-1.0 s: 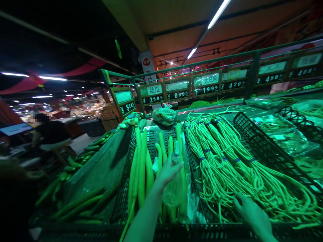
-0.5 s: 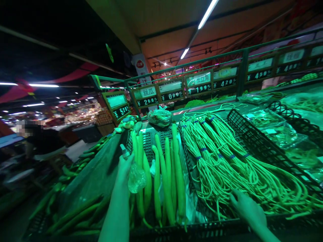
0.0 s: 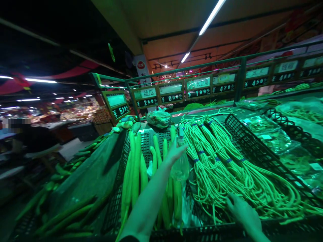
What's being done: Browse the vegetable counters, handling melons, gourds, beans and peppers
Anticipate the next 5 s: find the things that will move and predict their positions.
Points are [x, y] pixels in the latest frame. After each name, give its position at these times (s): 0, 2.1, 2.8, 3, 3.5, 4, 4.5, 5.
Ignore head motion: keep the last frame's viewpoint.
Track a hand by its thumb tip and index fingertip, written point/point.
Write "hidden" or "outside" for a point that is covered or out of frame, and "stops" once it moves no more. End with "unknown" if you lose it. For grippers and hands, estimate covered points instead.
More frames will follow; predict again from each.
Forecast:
right hand: [228, 198]/[227, 199] [202, 233]/[198, 201] outside outside [288, 233]/[282, 220] [267, 221]/[262, 205] [229, 211]/[224, 195] [262, 194]/[262, 182]

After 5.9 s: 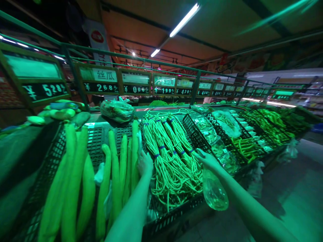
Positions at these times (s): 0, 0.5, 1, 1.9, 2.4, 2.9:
clear plastic spray bottle: [213, 185] [174, 187] [200, 165] [172, 157] [156, 153] hidden
right hand: [192, 154]/[192, 151] [149, 165]/[153, 162] [183, 141]/[186, 144] unknown

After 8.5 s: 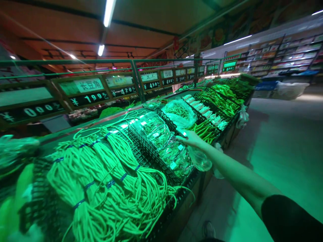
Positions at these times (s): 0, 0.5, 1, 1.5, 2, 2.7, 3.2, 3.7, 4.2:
clear plastic spray bottle: [197, 153] [261, 221] [249, 192] [234, 172] [243, 154] [232, 141] [217, 135] [220, 128] [204, 126]
right hand: [176, 137]/[177, 136] [235, 188]/[231, 186] [224, 175]/[226, 176] [213, 166]/[214, 163] [228, 136]/[229, 139] [216, 127]/[215, 129] [197, 129]/[197, 129] [202, 116]/[203, 117] [187, 116]/[187, 117]

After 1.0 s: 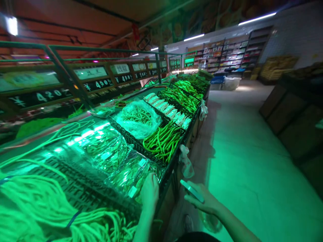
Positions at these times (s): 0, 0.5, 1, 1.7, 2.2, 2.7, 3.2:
clear plastic spray bottle: [208, 214] [194, 189] [202, 161] [192, 148] [177, 145] [181, 133] [165, 133]
left hand: [153, 178]/[156, 176] [154, 179]/[156, 178] [154, 177]/[156, 176] [156, 163]/[149, 162] [161, 163]/[154, 161] stops
right hand: [184, 199]/[187, 196] [174, 186]/[176, 181] [188, 142]/[190, 145] [177, 134]/[177, 136] [156, 142]/[157, 141] [163, 121]/[164, 122] [144, 125]/[147, 125]

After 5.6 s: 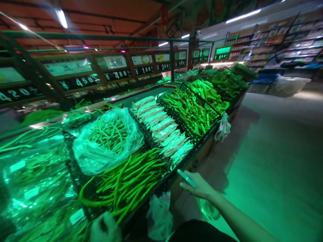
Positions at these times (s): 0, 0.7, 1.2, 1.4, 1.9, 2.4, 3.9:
clear plastic spray bottle: [206, 202] [204, 182] [197, 174] [194, 171] [203, 159] [197, 152] [174, 138]
right hand: [181, 185]/[184, 183] [183, 168]/[185, 167] unknown

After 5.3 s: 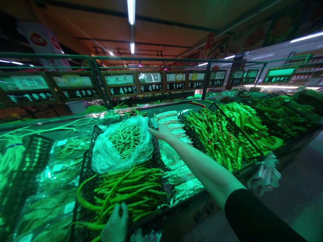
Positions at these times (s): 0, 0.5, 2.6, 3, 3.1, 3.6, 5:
clear plastic spray bottle: [167, 150] [180, 143] [264, 196] [273, 182] [263, 182] [263, 177] [239, 156]
right hand: [147, 129]/[152, 129] [163, 123]/[168, 124] [241, 168]/[238, 165] [250, 157]/[249, 156] [237, 162]/[236, 163] [244, 153]/[243, 153] [219, 135]/[218, 137]

